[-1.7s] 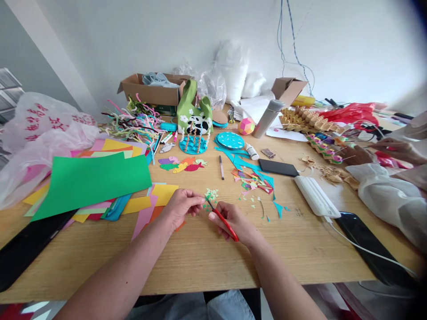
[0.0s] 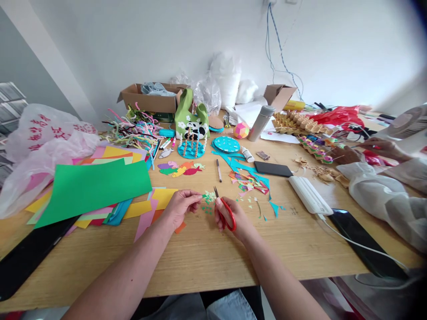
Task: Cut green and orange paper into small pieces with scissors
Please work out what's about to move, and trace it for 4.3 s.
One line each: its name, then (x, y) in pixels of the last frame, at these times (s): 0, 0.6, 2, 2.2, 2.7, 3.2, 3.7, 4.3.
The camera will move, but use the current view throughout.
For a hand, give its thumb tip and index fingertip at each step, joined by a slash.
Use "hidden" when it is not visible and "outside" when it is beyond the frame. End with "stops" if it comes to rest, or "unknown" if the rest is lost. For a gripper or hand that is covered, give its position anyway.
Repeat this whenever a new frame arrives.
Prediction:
red-handled scissors: (225, 208) (222, 206) (215, 217) (217, 216) (219, 217) stops
small green paper strip: (205, 196) (204, 194) (206, 195) (206, 199) (205, 206) (203, 210) stops
left hand: (204, 197)/(201, 198) (203, 195)/(201, 194) (205, 194)/(203, 198) (206, 196)/(205, 201) (209, 200)/(206, 201) (208, 202)/(207, 203) stops
right hand: (215, 198)/(217, 211) (215, 201)/(224, 206) (201, 212)/(214, 216) (201, 209)/(213, 215) (203, 210)/(213, 216) (208, 213)/(216, 219) stops

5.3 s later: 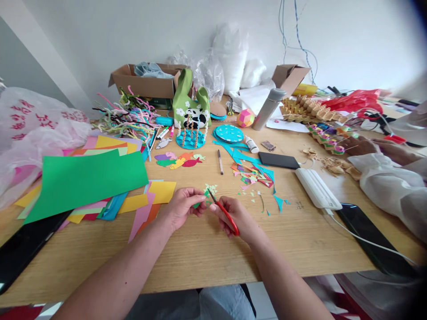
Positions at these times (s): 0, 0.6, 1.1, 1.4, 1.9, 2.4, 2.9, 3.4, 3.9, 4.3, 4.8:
small green paper strip: (200, 202) (206, 196) (206, 196) (206, 197) (206, 198) (206, 198) (206, 196) (206, 190) (207, 194) (205, 200) (204, 201)

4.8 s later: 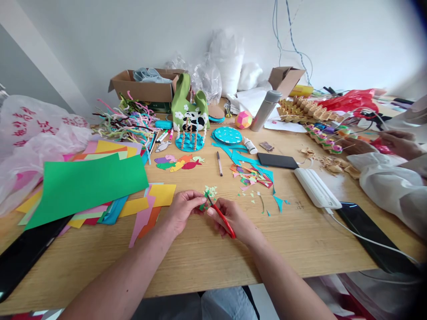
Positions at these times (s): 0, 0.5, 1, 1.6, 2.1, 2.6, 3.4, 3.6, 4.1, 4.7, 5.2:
small green paper strip: (204, 203) (204, 202) (204, 202) (203, 200) (205, 195) (204, 199) (203, 201) (203, 201) (203, 200) (203, 198) (205, 191)
left hand: (209, 199)/(206, 201) (209, 199)/(206, 201) (209, 199)/(206, 201) (209, 199)/(206, 200) (205, 197)/(204, 198) (204, 200)/(202, 202) (203, 201)/(201, 204) (203, 201)/(200, 205) (203, 201)/(200, 202) (202, 199)/(199, 199) (204, 193)/(203, 193)
right hand: (204, 211)/(216, 215) (204, 210)/(216, 216) (204, 210)/(216, 216) (205, 208)/(216, 215) (205, 209)/(216, 217) (205, 214)/(216, 220) (203, 218)/(217, 220) (203, 219)/(218, 219) (203, 218)/(219, 218) (204, 214)/(219, 216) (205, 208)/(214, 215)

